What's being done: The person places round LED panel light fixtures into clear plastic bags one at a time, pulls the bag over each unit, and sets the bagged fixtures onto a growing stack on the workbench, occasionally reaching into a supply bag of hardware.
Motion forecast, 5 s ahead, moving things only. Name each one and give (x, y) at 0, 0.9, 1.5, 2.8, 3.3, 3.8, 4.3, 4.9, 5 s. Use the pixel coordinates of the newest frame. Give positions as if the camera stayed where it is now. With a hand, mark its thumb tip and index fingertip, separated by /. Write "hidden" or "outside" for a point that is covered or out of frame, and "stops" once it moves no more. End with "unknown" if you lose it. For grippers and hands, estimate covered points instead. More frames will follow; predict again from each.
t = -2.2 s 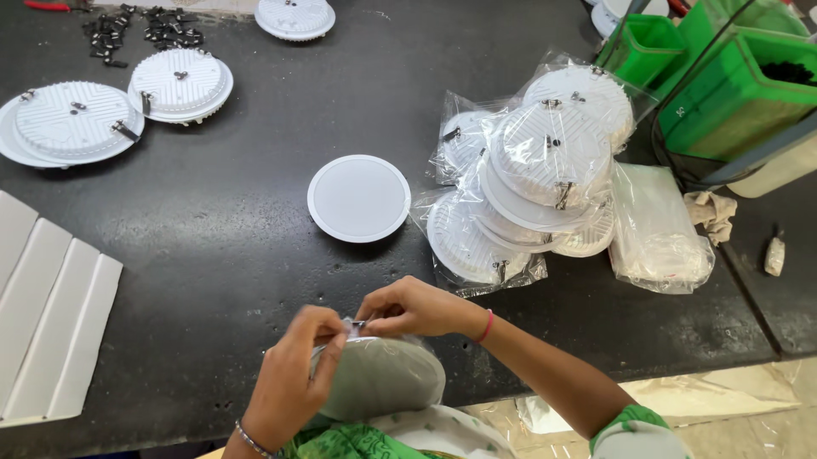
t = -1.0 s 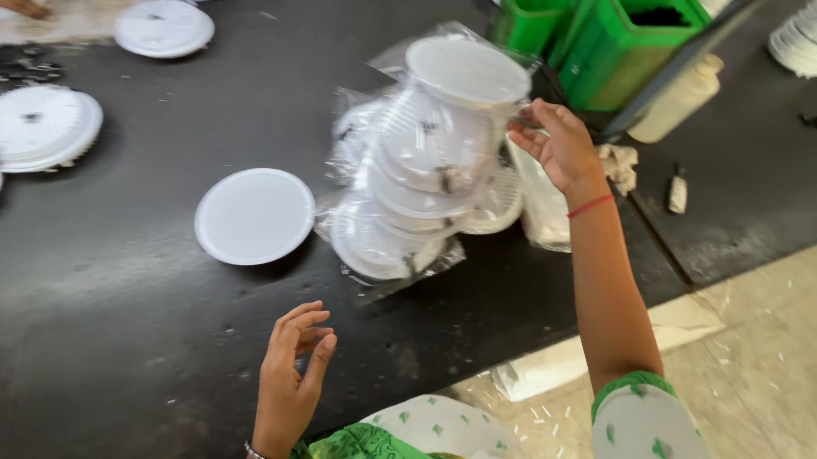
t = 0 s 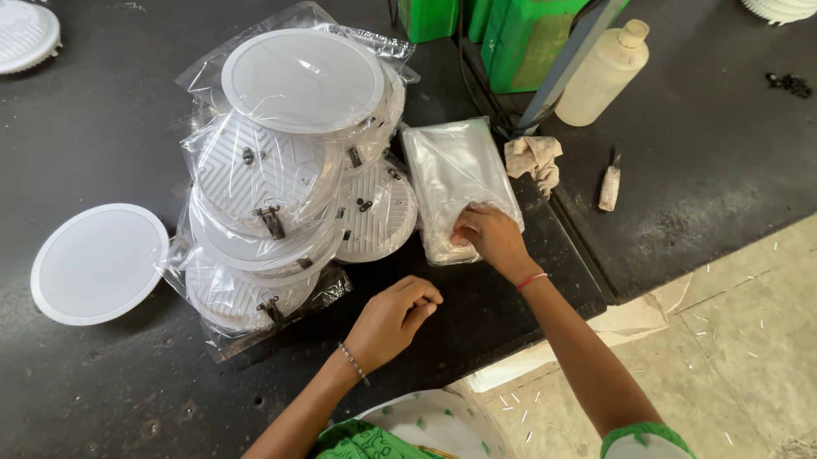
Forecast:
clear plastic bag: (460, 185) (462, 184) (465, 181) (470, 192) (672, 328) (429, 305) (222, 383) (80, 440) (60, 454)
left hand: (431, 307)/(435, 298) (448, 228)/(446, 229) (448, 224)/(444, 228) (457, 222)/(458, 217) (452, 214)/(458, 207) (401, 274)/(384, 239) (93, 370)/(87, 362) outside outside
right hand: (456, 236)/(460, 228) (489, 221)/(478, 213) (460, 241)/(457, 224) (501, 243)/(503, 239) (811, 295)/outside (396, 277)/(402, 236) (239, 302)/(230, 291) (80, 347)/(56, 349) (57, 351)/(36, 354)

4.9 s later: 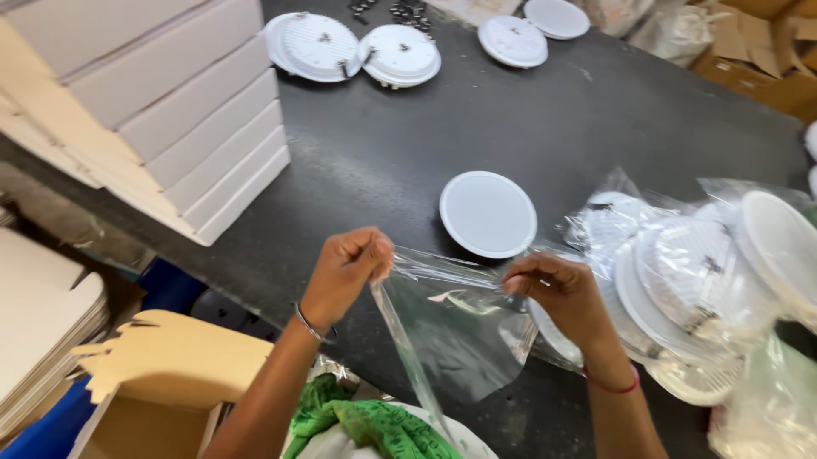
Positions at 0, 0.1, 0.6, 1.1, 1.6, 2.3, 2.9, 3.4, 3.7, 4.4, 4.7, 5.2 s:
round white LED panel light: (488, 214) (488, 214) (488, 214) (488, 214) (488, 214) (488, 214) (488, 214) (442, 191) (483, 194) (415, 274) (388, 262) (427, 293)
clear plastic bag: (453, 329) (430, 322) (390, 210) (418, 304) (441, 291) (337, 221) (329, 214) (326, 210) (315, 214) (333, 236) (319, 234) (362, 263)
left hand: (388, 240)/(389, 262) (365, 227)/(360, 255) (315, 215)/(338, 161) (397, 307)/(422, 246) (444, 380)/(484, 343) (347, 266)/(363, 234) (362, 246)/(376, 220) (361, 245)/(376, 215) (366, 243)/(385, 214) (375, 264)/(395, 227) (374, 264)/(390, 230) (431, 283)/(463, 245)
right hand: (514, 282)/(508, 273) (497, 270)/(490, 263) (496, 212)/(466, 185) (448, 328)/(427, 295) (388, 256)/(400, 227) (483, 263)/(472, 243) (507, 207)/(500, 198) (467, 228)/(453, 204) (527, 194)/(517, 195) (466, 280)/(457, 276) (436, 276)/(427, 272) (479, 303)/(468, 297)

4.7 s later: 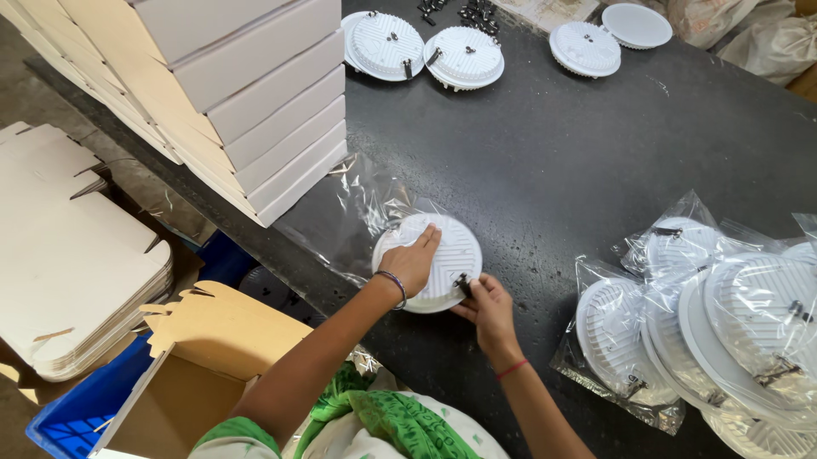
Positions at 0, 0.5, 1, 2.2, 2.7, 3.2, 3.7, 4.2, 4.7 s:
round white LED panel light: (428, 263) (463, 298) (476, 261) (485, 376) (477, 379) (489, 396) (463, 385) (485, 389) (536, 236)
clear plastic bag: (364, 227) (402, 260) (483, 259) (489, 342) (477, 364) (489, 378) (466, 369) (485, 382) (528, 233)
left hand: (413, 263)/(433, 231) (470, 289)/(507, 254) (482, 359)/(530, 322) (441, 283)/(451, 307) (470, 310)/(464, 301) (511, 355)/(495, 320) (483, 332)/(480, 310) (465, 345)/(493, 336) (413, 302)/(412, 255)
right hand: (475, 282)/(466, 278) (518, 317)/(506, 308) (517, 294)/(509, 288) (528, 346)/(506, 331) (498, 334)/(497, 330) (495, 322)/(499, 321) (492, 324)/(494, 325) (497, 341)/(501, 335) (583, 240)/(601, 249)

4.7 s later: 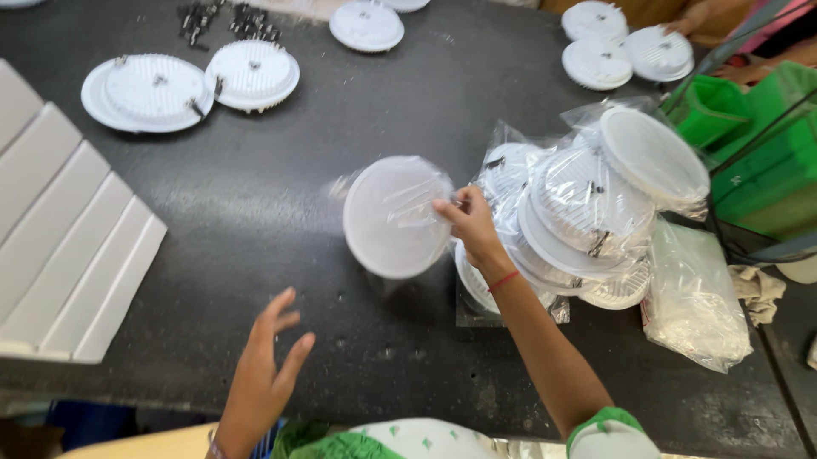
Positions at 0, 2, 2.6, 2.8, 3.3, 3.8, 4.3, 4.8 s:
round white LED panel light: (398, 217) hidden hidden hidden (642, 144) stops
clear plastic bag: (392, 217) hidden hidden hidden (637, 143) stops
round white LED panel light: (253, 71) (246, 65) (328, 279) (371, 277) (414, 211) stops
round white LED panel light: hidden (253, 76) (299, 295) (300, 303) (355, 321) (321, 317) (366, 306) (366, 306)
clear plastic bag: hidden hidden hidden hidden hidden hidden (712, 294) (695, 409)
left hand: (310, 342)/(287, 297) (234, 84)/(208, 72) (276, 313)/(261, 308) (279, 329)/(262, 319) (313, 337)/(305, 324) (267, 338)/(246, 319) (465, 327)/(446, 294) (693, 392)/(670, 330)
right hand: (438, 201)/(456, 200) (497, 227)/(496, 215) (365, 269)/(367, 261) (400, 253)/(403, 245) (418, 240)/(410, 220) (442, 312)/(443, 290) (695, 337)/(702, 323) (699, 351)/(699, 344)

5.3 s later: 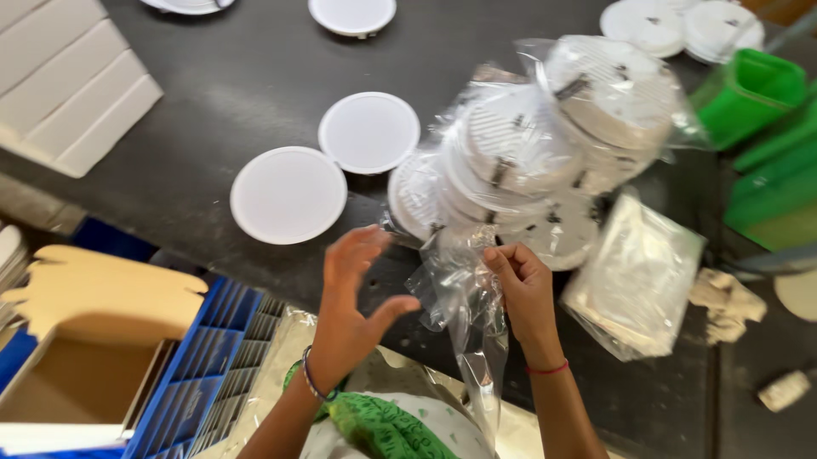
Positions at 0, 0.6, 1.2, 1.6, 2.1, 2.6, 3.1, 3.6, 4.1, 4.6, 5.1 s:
round white LED panel light: (288, 194) (288, 194) (288, 194) (288, 194) (288, 194) (288, 194) (288, 194) (288, 194) (273, 188) (344, 232) (296, 218)
clear plastic bag: (465, 306) (203, 247) (154, 199) (182, 192) (104, 28) (187, 114) (196, 175) (161, 156) (152, 157) (180, 169) (198, 193)
left hand: (410, 300)/(395, 252) (184, 182)/(180, 173) (66, 126)/(67, 126) (79, 120)/(102, 143) (30, 88)/(20, 92) (194, 204)/(206, 147) (216, 249)/(237, 197) (156, 199)/(173, 172) (161, 175)/(183, 150) (218, 181)/(245, 157) (252, 212)/(281, 177)
right hand: (492, 252)/(486, 263) (285, 162)/(271, 164) (218, 115)/(213, 112) (216, 92)/(218, 101) outside (240, 188)/(227, 174) (190, 188)/(203, 140) (232, 217)/(223, 194) (340, 202)/(304, 179) (389, 187)/(384, 194) (352, 204)/(340, 209)

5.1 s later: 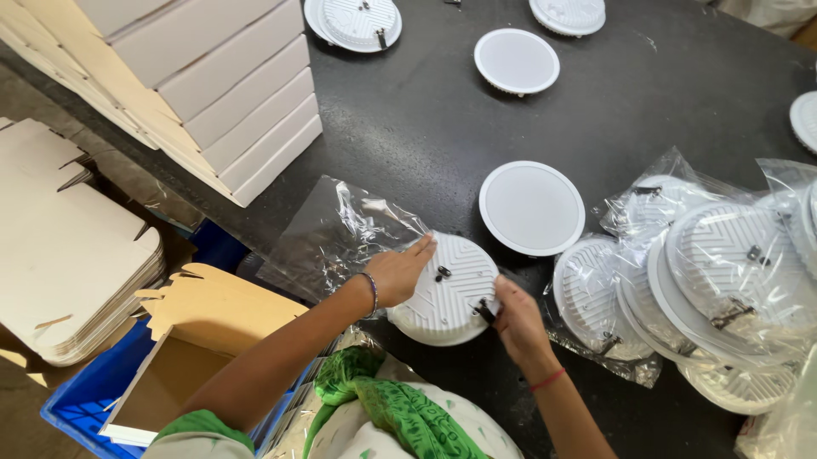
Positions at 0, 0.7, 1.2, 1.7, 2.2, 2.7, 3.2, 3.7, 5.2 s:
round white LED panel light: (443, 288) (421, 279) (416, 246) (412, 235) (422, 318) (409, 323) (421, 335) (399, 333) (593, 141)
clear plastic bag: (351, 245) (385, 241) (419, 249) (413, 237) (420, 295) (411, 311) (423, 320) (402, 321) (595, 140)
left hand: (400, 274)/(430, 240) (450, 297)/(472, 257) (396, 317)/(414, 246) (422, 273)/(416, 273) (391, 250)/(383, 250) (420, 264)/(412, 258) (434, 294)/(419, 267) (415, 282)/(415, 260) (325, 258)/(331, 238)
right hand: (500, 282)/(482, 282) (475, 295)/(466, 285) (460, 265)/(455, 254) (503, 275)/(489, 264) (466, 279)/(448, 270) (433, 288)/(426, 280) (424, 288)/(422, 277) (418, 288)/(421, 283) (598, 149)/(595, 147)

